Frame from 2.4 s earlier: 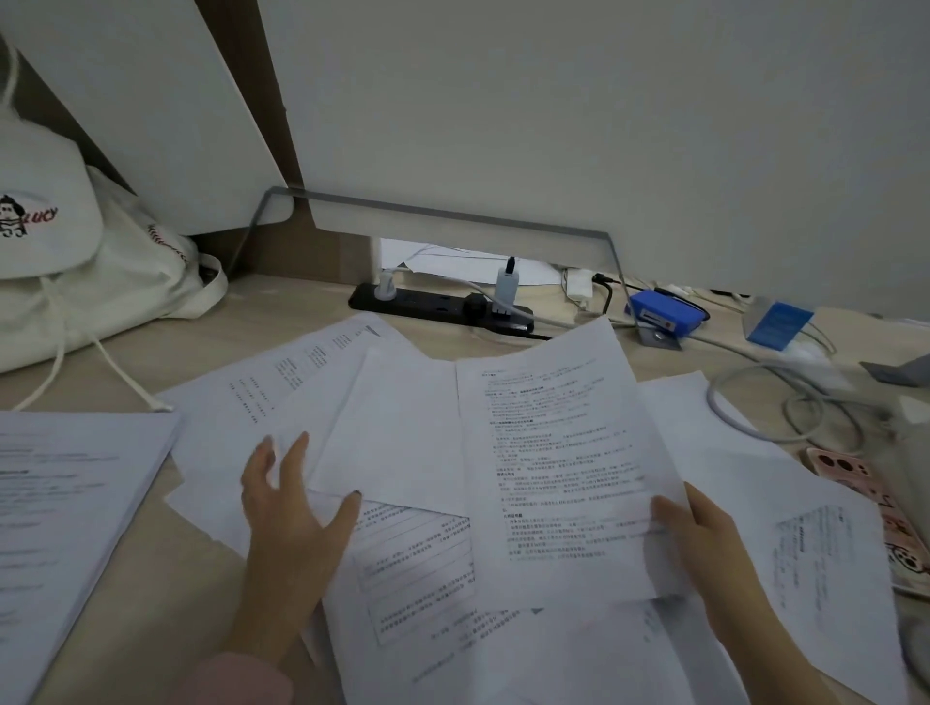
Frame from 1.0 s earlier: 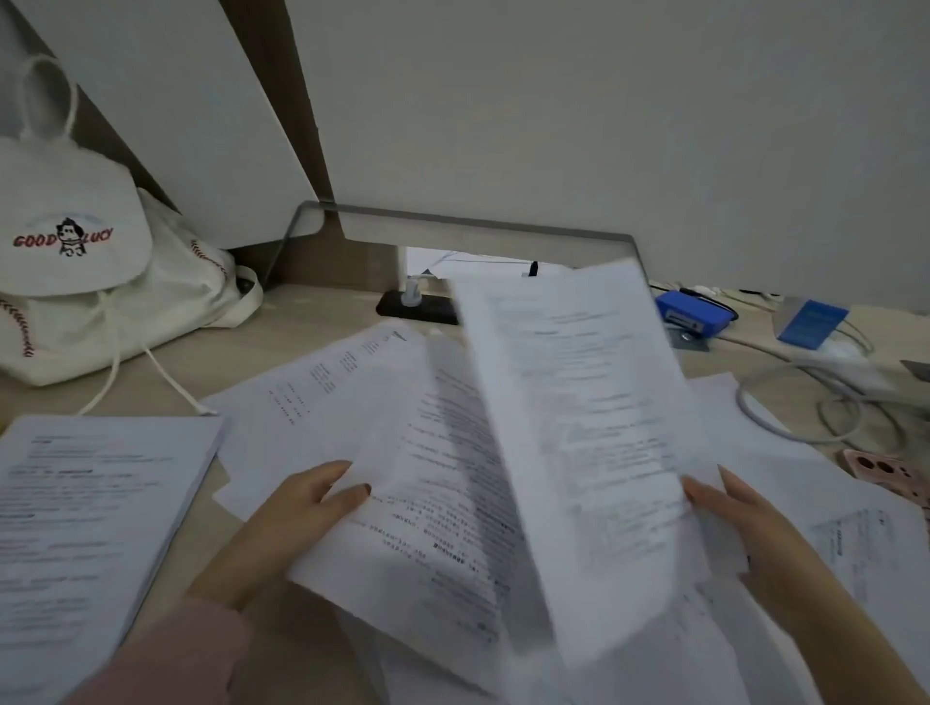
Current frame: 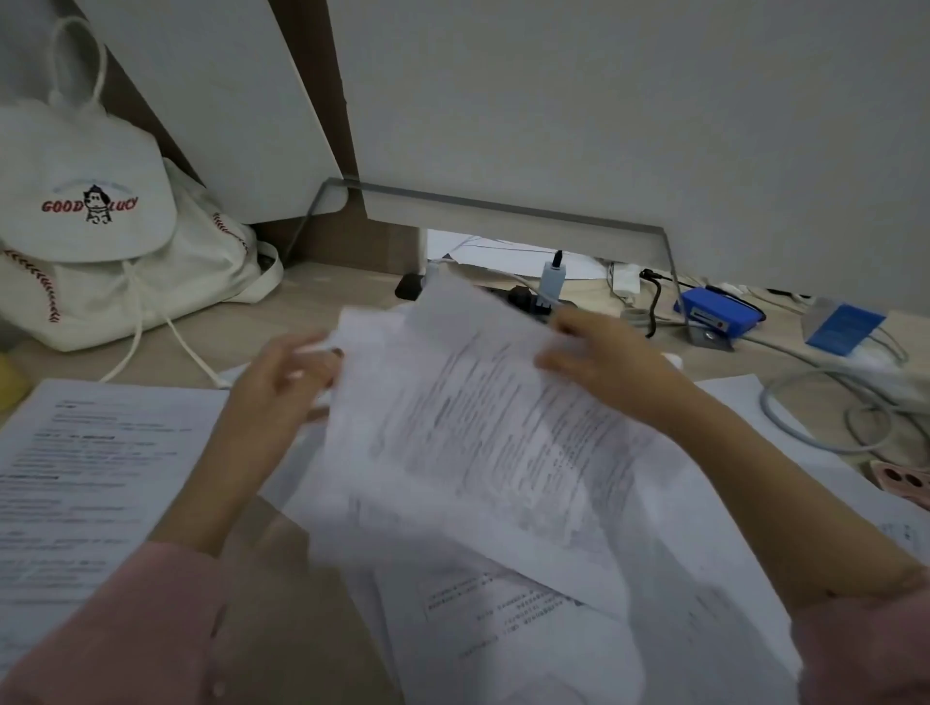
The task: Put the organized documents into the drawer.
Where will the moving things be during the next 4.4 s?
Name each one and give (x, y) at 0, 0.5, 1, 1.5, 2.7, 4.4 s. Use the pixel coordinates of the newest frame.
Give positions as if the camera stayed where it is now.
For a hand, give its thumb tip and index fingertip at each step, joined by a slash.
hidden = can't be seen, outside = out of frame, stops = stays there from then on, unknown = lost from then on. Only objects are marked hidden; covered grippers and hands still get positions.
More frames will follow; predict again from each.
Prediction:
stack of printed papers: (480, 436) (489, 450) (390, 528) (382, 514) (429, 511) (459, 520)
sheet with boxed text: (459, 578) (459, 578) (459, 578) (577, 512) (604, 492) (466, 513)
left hand: (336, 348)/(333, 326) (414, 411)/(407, 399) (320, 493)/(328, 467) (310, 489)/(315, 459) (352, 487)/(354, 465) (380, 479)/(380, 469)
right hand: (535, 349)/(545, 353) (583, 384)/(563, 361) (624, 497)/(621, 472) (655, 458)/(631, 458) (660, 454)/(649, 455) (536, 437)/(536, 421)

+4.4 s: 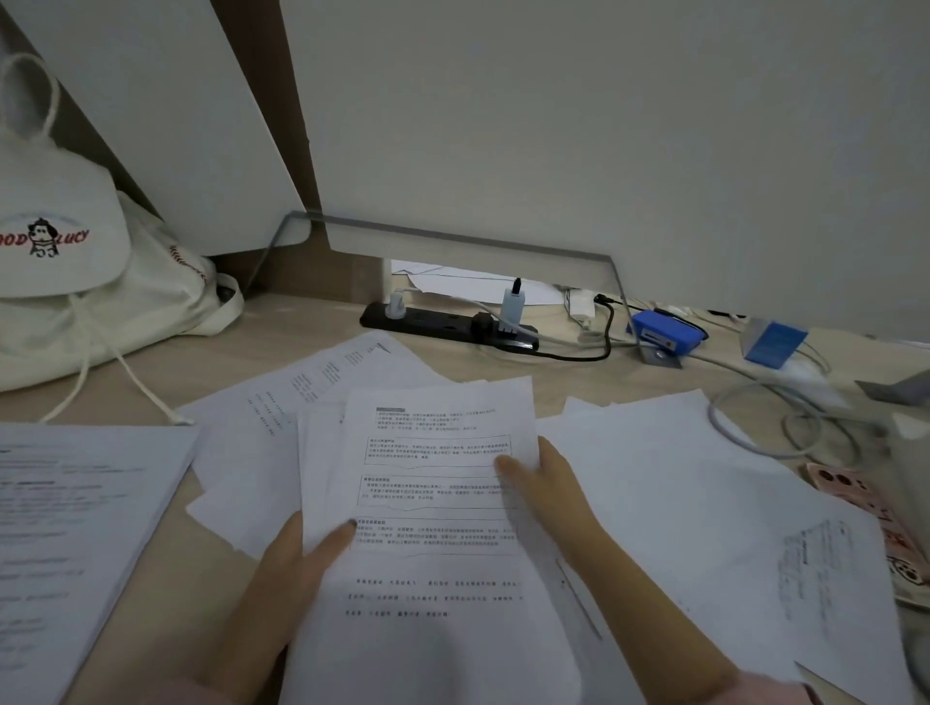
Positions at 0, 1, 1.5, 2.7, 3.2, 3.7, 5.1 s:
stack of printed papers: (429, 545) (417, 559) (421, 563) (443, 568) (450, 564) (437, 578) (436, 501)
sheet with boxed text: (436, 538) (417, 544) (421, 548) (361, 419) (357, 422) (351, 420) hidden
densely printed sheet: (654, 509) (635, 483) (567, 472) (457, 537) (560, 456) (534, 480) (435, 479)
left hand: (347, 508)/(347, 498) (323, 526)/(298, 470) (330, 536)/(345, 498) (305, 493)/(338, 509) (319, 517)/(346, 530) (313, 510)/(342, 519) (307, 506)/(329, 505)
right hand: (502, 457)/(501, 441) (569, 540)/(553, 493) (597, 500)/(580, 478) (600, 496)/(589, 507) (672, 503)/(657, 501) (658, 512)/(638, 507) (504, 586)/(492, 648)

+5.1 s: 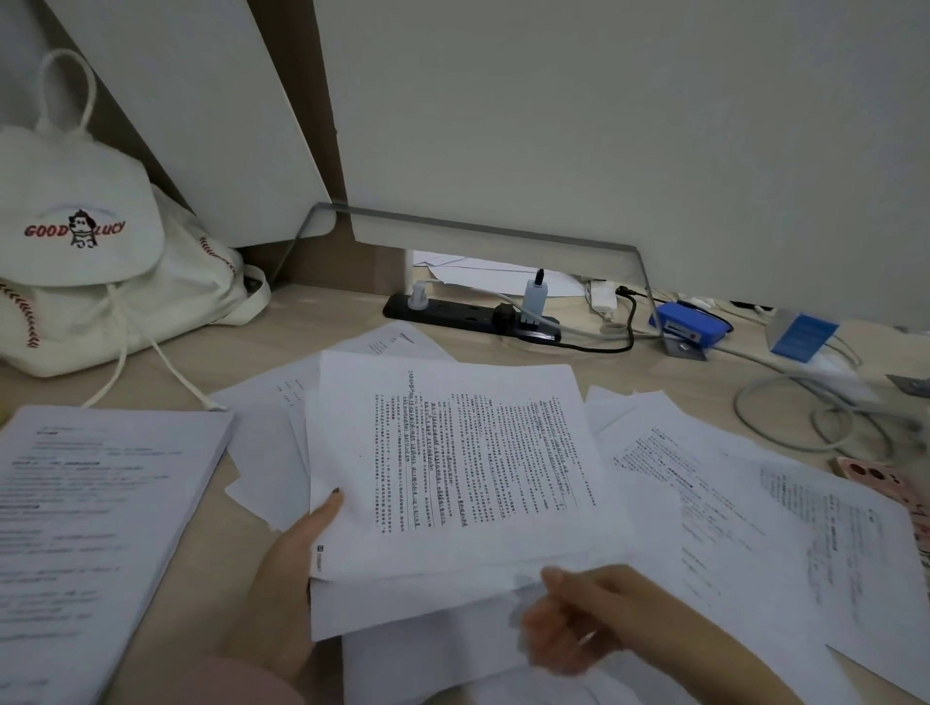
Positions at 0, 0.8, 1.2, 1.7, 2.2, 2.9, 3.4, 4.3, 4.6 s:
stack of printed papers: (465, 487) (447, 548) (458, 534) (473, 519) (473, 534) (504, 514) (491, 515) (514, 509) (474, 521)
densely printed sheet: (465, 465) (513, 515) (458, 527) (473, 512) (477, 531) (504, 504) hidden hidden hidden
sheet with boxed text: hidden hidden hidden (607, 551) (649, 570) (696, 402) (511, 519) (515, 509) (470, 528)
printed sheet with bold headings: hidden hidden hidden hidden hidden hidden (716, 513) (695, 517) (727, 390)
left hand: (343, 488)/(360, 489) (362, 485)/(339, 468) (380, 518)/(374, 498) (390, 499)/(383, 470) (389, 516)/(379, 492) (428, 504)/(424, 482) (204, 287)/(235, 306) (446, 492)/(445, 461) (407, 499)/(403, 464)
right hand: (536, 569)/(525, 629) (582, 477)/(575, 478) (525, 466)/(532, 435) (649, 486)/(647, 454) (660, 485)/(676, 503) (822, 484)/(813, 470) (665, 570)/(653, 591) (741, 550)/(721, 536) (846, 354)/(827, 346)

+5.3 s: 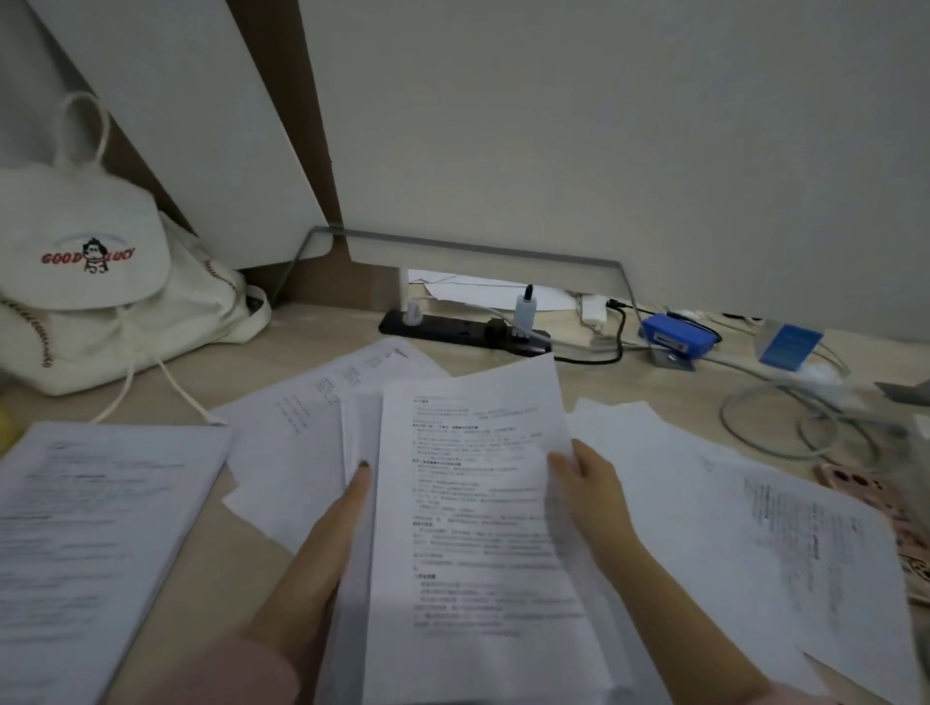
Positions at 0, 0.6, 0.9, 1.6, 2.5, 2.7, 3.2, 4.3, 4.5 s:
stack of printed papers: (477, 538) (513, 377) (553, 343) (560, 350) (554, 375) (564, 377) (588, 329) (539, 432) (529, 428)
printed sheet with bold headings: (480, 531) (507, 389) (525, 380) hidden hidden hidden hidden hidden hidden
left hand: (370, 453)/(390, 467) (402, 433)/(410, 392) (424, 421)/(431, 383) (422, 395)/(416, 347) (597, 281)/(591, 230) (605, 282)/(601, 234) (542, 229)/(535, 242) (399, 453)/(408, 433) (360, 426)/(381, 419)
right hand: (556, 458)/(549, 473) (588, 405)/(575, 374) (598, 398)/(581, 366) (598, 404)/(579, 378) (568, 443)/(568, 409) (566, 438)/(570, 407) (615, 471)/(596, 451) (636, 497)/(612, 466) (614, 480)/(596, 460)

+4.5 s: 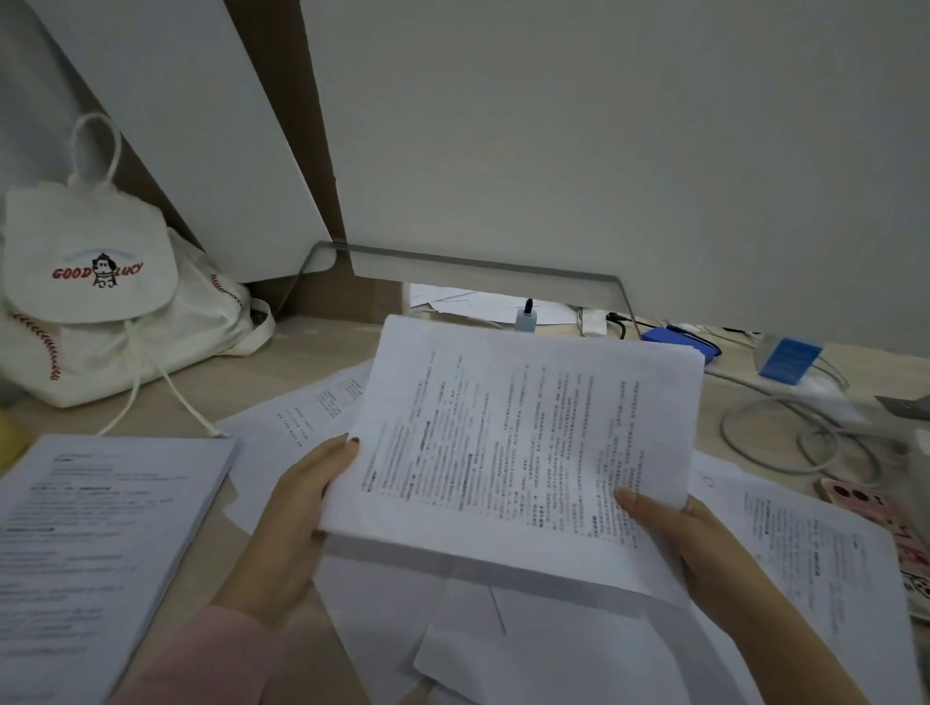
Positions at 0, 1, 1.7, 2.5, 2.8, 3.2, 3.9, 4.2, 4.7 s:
stack of printed papers: (523, 448) (9, 587) outside (206, 509) stops
sheaf of printed papers: hidden hidden hidden (557, 497) (557, 497) (580, 503) (530, 396) (488, 483) (483, 536)
printed text sheet: hidden hidden hidden hidden (673, 675) (673, 675) (689, 608) (669, 582) (585, 462)
left hand: (360, 440)/(382, 433) outside outside (451, 517)/(453, 481) (638, 650)/(594, 520) (520, 651)/(547, 591) (451, 460)/(473, 444) (417, 521)/(424, 502) (440, 529)/(452, 526)
right hand: (612, 495)/(595, 475) (248, 522)/(226, 512) (146, 576)/(156, 548) (584, 541)/(576, 504) (758, 599)/(755, 562) (757, 594)/(768, 561) (738, 569)/(718, 566) (742, 559)/(727, 567) (593, 574)/(569, 525)

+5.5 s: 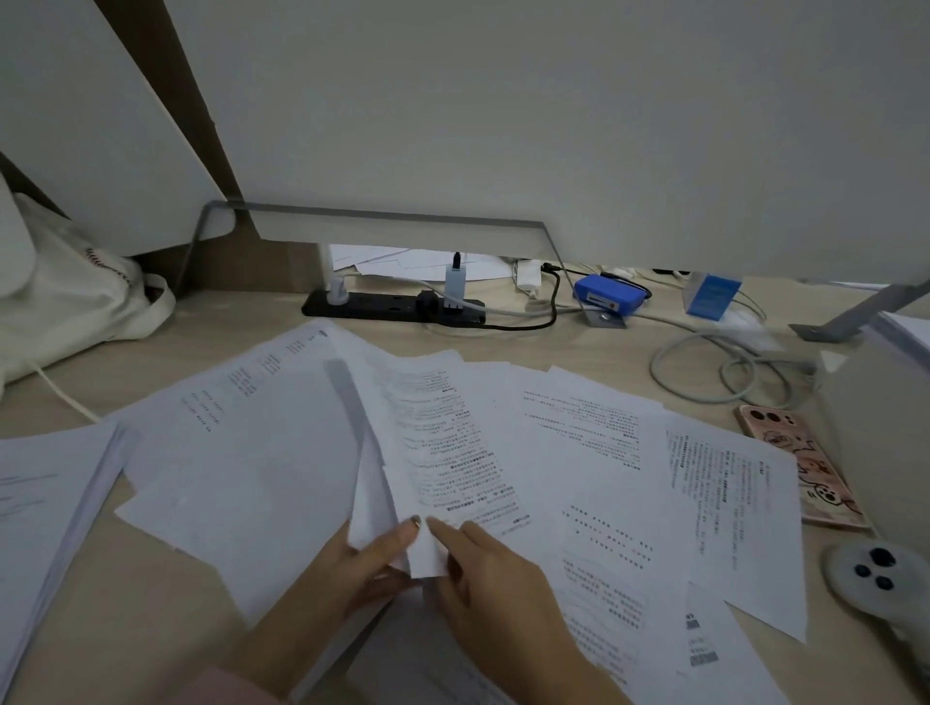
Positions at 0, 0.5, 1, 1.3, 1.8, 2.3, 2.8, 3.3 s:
sheaf of printed papers: (421, 465) (470, 492) (465, 432) (457, 434) (406, 507) (406, 509) (401, 497) (396, 533)
printed text sheet: (436, 443) (472, 475) (445, 423) (448, 425) (408, 506) (408, 507) (398, 495) (385, 540)
sheet with boxed text: (596, 480) (596, 480) (596, 480) (596, 480) (580, 483) (640, 325) (648, 330) (454, 402)
left hand: (431, 526)/(430, 495) (370, 465)/(397, 476) (320, 373)/(319, 362) (394, 446)/(399, 423) (348, 486)/(344, 467) (334, 477)/(339, 465) (328, 480)/(332, 466) (286, 436)/(321, 447)
right hand: (427, 568)/(414, 519) (475, 444)/(482, 340) (551, 331)/(537, 337) (566, 360)/(549, 366) (592, 493)/(623, 471) (756, 316)/(749, 325) (741, 378)/(747, 368) (557, 465)/(551, 464)

